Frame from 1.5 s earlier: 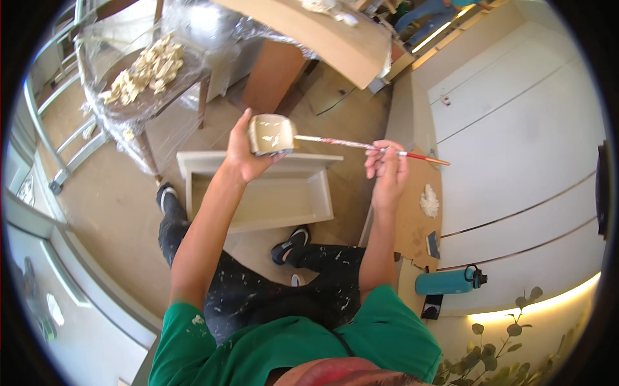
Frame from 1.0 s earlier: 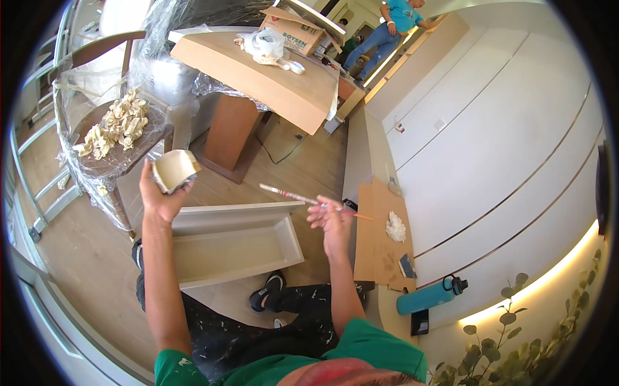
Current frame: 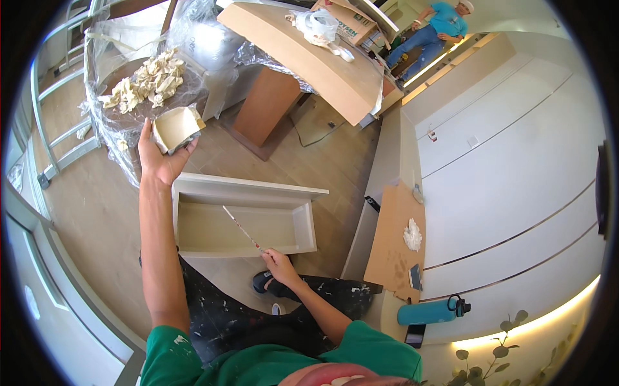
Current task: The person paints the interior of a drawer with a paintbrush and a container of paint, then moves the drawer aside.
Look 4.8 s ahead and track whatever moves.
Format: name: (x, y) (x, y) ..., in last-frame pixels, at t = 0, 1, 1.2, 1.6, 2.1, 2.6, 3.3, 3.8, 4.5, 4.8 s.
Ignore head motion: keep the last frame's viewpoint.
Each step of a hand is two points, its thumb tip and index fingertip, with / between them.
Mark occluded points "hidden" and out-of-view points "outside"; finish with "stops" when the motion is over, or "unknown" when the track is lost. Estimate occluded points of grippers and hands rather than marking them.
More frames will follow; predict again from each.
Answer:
small square paint container: (178, 128) (156, 141) (156, 136) (163, 124) (159, 127) (173, 126) (185, 125) (140, 139) (138, 143) (139, 143)
thin red-handled paintbrush: (252, 240) (216, 243) (208, 241) (209, 243) (211, 232) (208, 233) (218, 240) (209, 234) (199, 226) (199, 226)
left hand: (151, 118)/(174, 113) (134, 112)/(157, 97) (132, 116)/(157, 103) (133, 121)/(161, 109) (129, 124)/(156, 112) (141, 121)/(170, 108) (154, 116)/(180, 107) (122, 115)/(144, 99) stops
right hand: (265, 256)/(261, 255) (227, 255)/(224, 248) (219, 251)/(216, 245) (220, 254)/(216, 247) (220, 246)/(217, 238) (218, 246)/(214, 238) (222, 244)/(218, 236) (217, 245)/(215, 238) (205, 234)/(204, 229) (205, 234)/(203, 230)

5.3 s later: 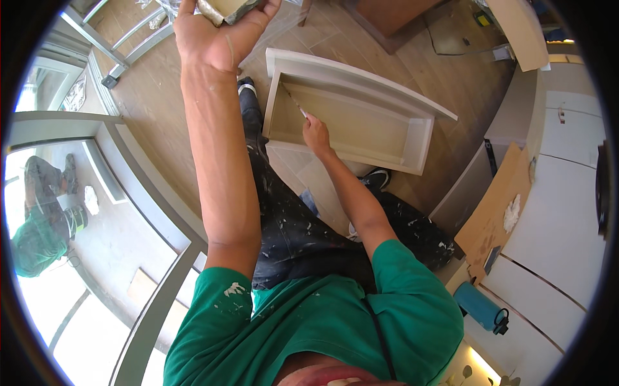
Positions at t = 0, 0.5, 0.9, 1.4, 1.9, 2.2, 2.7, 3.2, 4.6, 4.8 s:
thin red-handled paintbrush: (302, 111) (303, 110) (303, 109) (307, 109) (310, 110) (314, 111) (305, 111) (304, 108) (310, 107) (313, 108)
right hand: (307, 120)/(306, 115) (308, 119)/(306, 112) (309, 118)/(308, 112) (312, 119)/(311, 113) (314, 120)/(314, 115) (319, 121)/(318, 117) (313, 119)/(313, 115) (311, 115)/(310, 112) (317, 114)/(316, 111) (319, 115)/(318, 113)

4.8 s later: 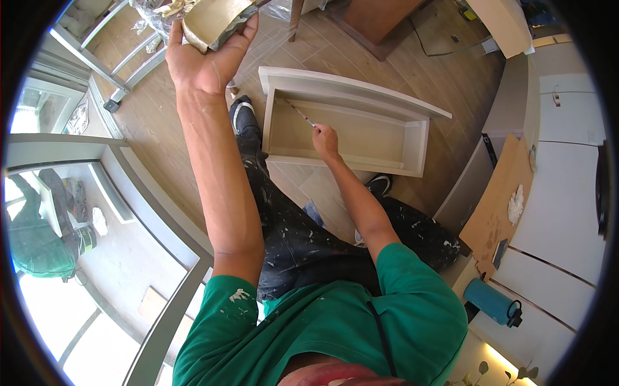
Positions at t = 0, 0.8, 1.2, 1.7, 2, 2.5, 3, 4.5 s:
small square paint container: (217, 22) (217, 22) (217, 22) (218, 16) (244, 16) (288, 30) (250, 24) (219, 35)
thin red-handled paintbrush: (309, 121) (308, 126) (302, 119) (330, 131) (382, 151) (438, 194) (359, 147) (323, 122)
right hand: (315, 128)/(314, 125) (313, 131)/(313, 127) (309, 126)/(308, 124) (337, 140)/(336, 139) (394, 173)/(388, 169) (431, 223)/(429, 216) (374, 168)/(372, 164) (331, 128)/(330, 128)

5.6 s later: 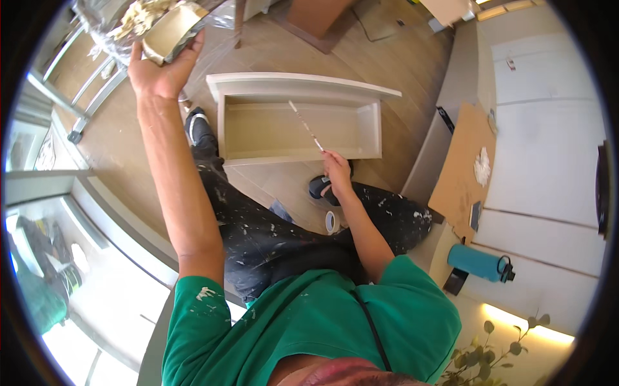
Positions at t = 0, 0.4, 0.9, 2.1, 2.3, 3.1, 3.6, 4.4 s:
small square paint container: (174, 32) (276, 36) (431, 187) (464, 229) stops
thin red-handled paintbrush: (312, 136) (438, 179) hidden (440, 262) (449, 252) (440, 260) (445, 261) (445, 261)
left hand: (142, 39)/(169, 15) (238, 23)/(257, 22) (426, 158)/(426, 165) (431, 171)/(435, 159) (354, 122)/(354, 102) (310, 101)/(306, 80) (308, 96)/(301, 75) (292, 100)/(289, 82)
right hand: (324, 151)/(319, 152) (427, 220)/(430, 213) (439, 275)/(442, 270) (434, 273)/(438, 271) (436, 273)/(440, 270) (431, 273)/(440, 273) (453, 263)/(464, 261) (368, 156)/(368, 165)

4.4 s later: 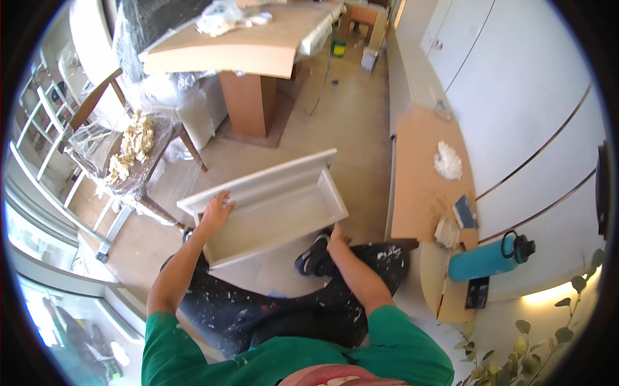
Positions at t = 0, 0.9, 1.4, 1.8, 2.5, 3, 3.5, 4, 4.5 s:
cream wooden drawer: (269, 210) (275, 208) (288, 204) (301, 190) (283, 203) (215, 225) (192, 239) (193, 239) (203, 218)
left hand: (235, 202)/(229, 190) (300, 169)/(298, 160) (295, 160)/(290, 154) (264, 156)/(254, 153) (222, 211)/(214, 214) (203, 276)/(183, 276) (162, 323)/(136, 272) (133, 313)/(151, 285) (121, 312)/(144, 279)
right hand: (337, 218)/(346, 226) (314, 224)/(319, 227) (327, 218)/(338, 219) (346, 198)/(362, 189) (340, 203)/(353, 186) (268, 176)/(265, 151) (243, 167)/(235, 143) (251, 175)/(249, 159) (291, 197)/(294, 188)

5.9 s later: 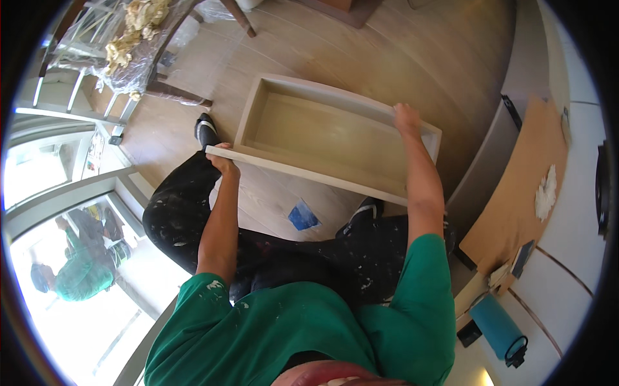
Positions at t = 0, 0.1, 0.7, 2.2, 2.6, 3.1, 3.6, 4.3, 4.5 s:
small square paint container: (499, 276) (499, 276) (499, 276) (499, 276) (499, 276) (497, 272) (499, 257) (370, 187) (374, 183)
thin red-handled paintbrush: (469, 307) (469, 307) (469, 307) (468, 304) (472, 304) (482, 300) (488, 316) (426, 141) (408, 143)
left hand: (209, 149)/(222, 147) (211, 149)/(223, 147) (190, 131)/(197, 127) (464, 266)/(478, 237) (483, 281)/(518, 247) (480, 274)/(516, 261) (480, 262)/(529, 230) (362, 237)/(364, 138) (372, 218)/(364, 131)
right hand: (395, 114)/(396, 112) (395, 114)/(396, 113) (457, 109)/(462, 84) (459, 308)/(463, 310) (462, 311)/(464, 313) (459, 317)/(460, 318) (473, 321)/(486, 312) (446, 141)/(426, 140) (431, 138)/(405, 133)

